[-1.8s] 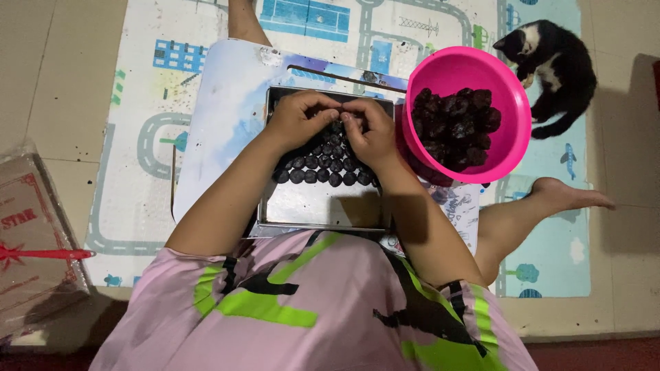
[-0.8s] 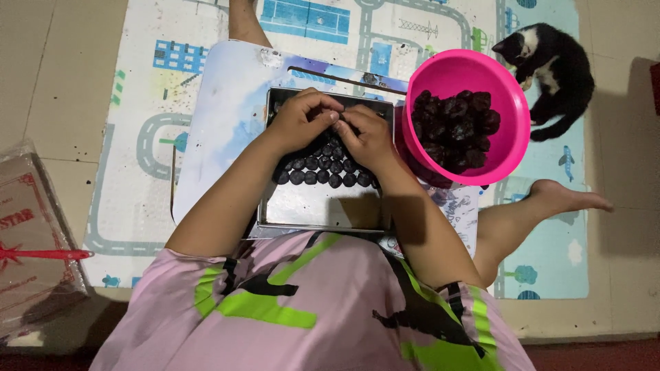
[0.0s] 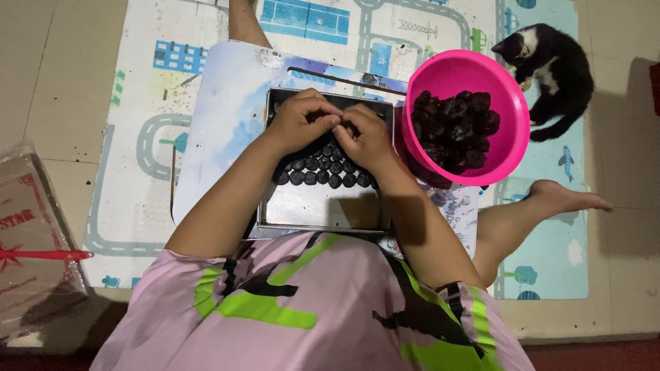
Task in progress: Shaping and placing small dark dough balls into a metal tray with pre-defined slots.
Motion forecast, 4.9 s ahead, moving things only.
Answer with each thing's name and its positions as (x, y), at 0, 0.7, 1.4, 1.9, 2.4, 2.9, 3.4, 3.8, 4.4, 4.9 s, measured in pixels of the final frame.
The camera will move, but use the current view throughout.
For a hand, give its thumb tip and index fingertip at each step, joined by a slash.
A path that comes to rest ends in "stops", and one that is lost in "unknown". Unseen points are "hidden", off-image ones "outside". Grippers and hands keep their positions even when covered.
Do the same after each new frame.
small dark dough ball: (341, 121) (343, 125) (341, 124) (337, 116) (342, 113) (344, 117) (354, 145) (363, 169) (374, 199) (373, 196)
left hand: (336, 120)/(338, 115) (336, 121)/(334, 116) (338, 124)/(335, 113) (336, 114)/(334, 106) (331, 117)/(336, 113) (331, 114)/(333, 118) (326, 111)/(326, 111) stops
right hand: (336, 125)/(340, 119) (336, 128)/(337, 121) (336, 128)/(334, 124) (342, 120)/(336, 111) (337, 121)/(343, 94) (339, 123)/(341, 106) (350, 175)/(347, 163) (358, 228)/(357, 205) (351, 234)/(365, 204) (452, 165)/(462, 147)

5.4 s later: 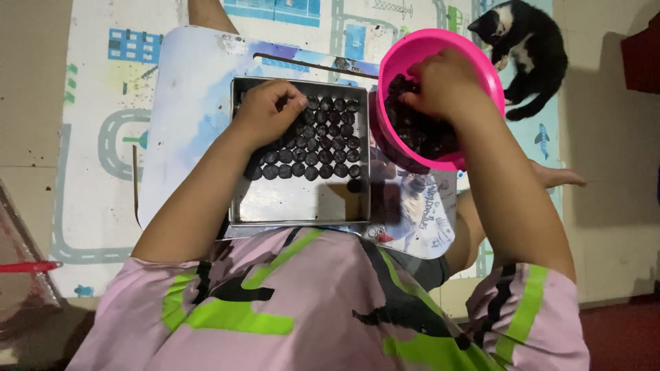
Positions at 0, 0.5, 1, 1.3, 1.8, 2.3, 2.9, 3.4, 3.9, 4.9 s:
small dark dough ball: hidden hidden hidden hidden (428, 90) (441, 83) (312, 107) (306, 104) stops
right hand: (409, 98)/(417, 78) (394, 92)/(400, 79) (409, 93)/(408, 74) (415, 97)/(425, 83) (428, 102)/(427, 87) (417, 86)/(427, 67) (299, 109)/(305, 100) (305, 110)/(300, 89) (301, 111)/(301, 92) (301, 113)/(300, 86)

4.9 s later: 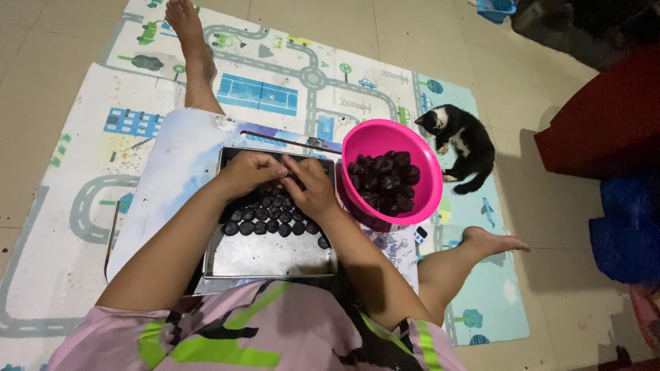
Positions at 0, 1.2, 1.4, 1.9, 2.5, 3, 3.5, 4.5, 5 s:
left hand: (283, 171)/(281, 174) (287, 175)/(282, 185) (290, 175)/(288, 187) (286, 179)/(281, 186) (285, 177)/(283, 182) (286, 175)/(283, 187) (288, 180)/(283, 188) (288, 179)/(280, 188) (292, 181)/(284, 194)
right hand: (284, 180)/(285, 157) (284, 181)/(279, 166) (285, 179)/(286, 164) (283, 182)/(282, 170) (279, 185)/(284, 163) (286, 181)/(285, 169) (283, 178)/(282, 167) (283, 183)/(283, 167) (283, 181)/(284, 175)

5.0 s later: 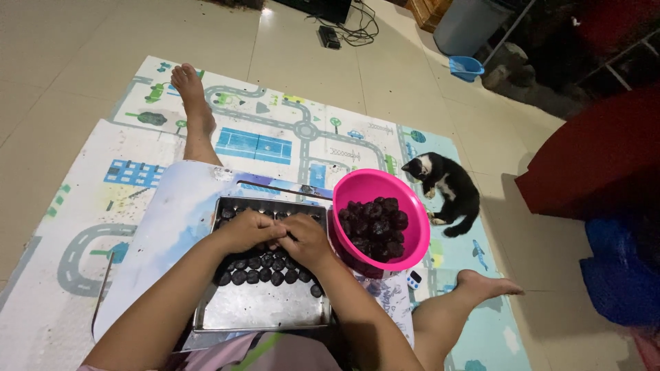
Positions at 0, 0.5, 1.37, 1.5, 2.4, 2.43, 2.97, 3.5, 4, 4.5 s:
small dark dough ball: (285, 231) (286, 230) (282, 223) (285, 219) stops
left hand: (285, 231)/(277, 243) (282, 231)/(275, 237) (283, 223)/(278, 229) (279, 221)/(278, 226) (281, 220)/(282, 216) (281, 220)/(282, 217) (281, 222)/(285, 215) (280, 221)/(280, 216) (284, 230)/(284, 224) (283, 224)/(283, 226)
right hand: (276, 230)/(277, 224) (277, 234)/(276, 214) (278, 233)/(278, 211) (277, 234)/(285, 201) (290, 221)/(289, 215) (290, 222)/(288, 215) (288, 223)/(288, 208) (286, 226)/(286, 217) (290, 222)/(287, 217) (291, 221)/(287, 206)

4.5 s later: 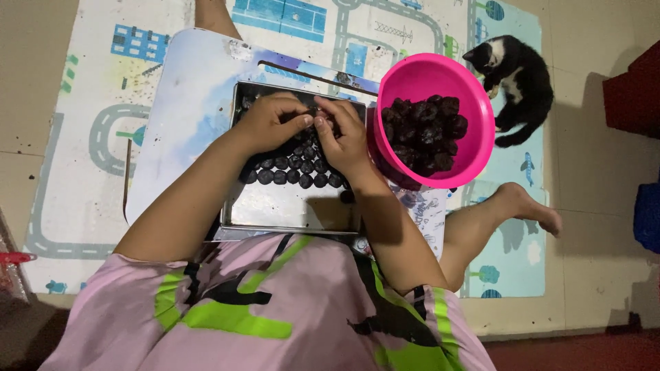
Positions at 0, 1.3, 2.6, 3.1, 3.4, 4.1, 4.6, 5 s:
left hand: (308, 120)/(308, 122) (306, 119)/(312, 107) (304, 118)/(307, 114) (303, 114)/(307, 114) (306, 119)/(307, 115) (310, 122)/(310, 115) (300, 117)/(301, 117) (301, 119)/(295, 123)
right hand: (318, 117)/(315, 97) (317, 118)/(318, 109) (315, 121)/(315, 103) (315, 121)/(312, 111) (315, 120)/(313, 108) (317, 117)/(314, 110) (309, 124)/(305, 109) (306, 134)/(306, 117)

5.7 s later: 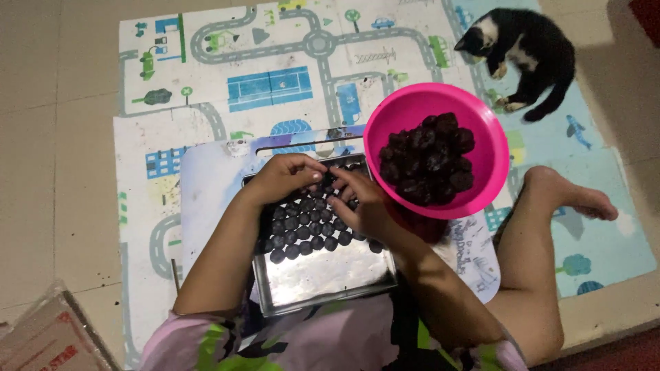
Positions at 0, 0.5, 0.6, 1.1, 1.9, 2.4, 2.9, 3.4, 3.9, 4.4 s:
small dark dough ball: (328, 177) (337, 188) (331, 187) (330, 190) (330, 187) (329, 189) (329, 187) (331, 190) (330, 184) (335, 190)
left hand: (316, 178)/(321, 169) (334, 194)/(336, 185) (329, 194)/(330, 187) (324, 193)/(324, 187) (320, 189)/(324, 180) (321, 191)/(324, 190) (322, 193)/(326, 190) (324, 197)/(326, 193) (319, 189)/(321, 186) (325, 194)/(326, 186)
right hand: (330, 197)/(331, 171) (327, 197)/(330, 187) (328, 194)/(329, 188) (327, 199)/(327, 190) (333, 196)/(325, 175) (329, 198)/(326, 184) (333, 190)/(336, 194) (333, 190)/(338, 190) (327, 195)/(329, 179) (324, 197)/(329, 183)

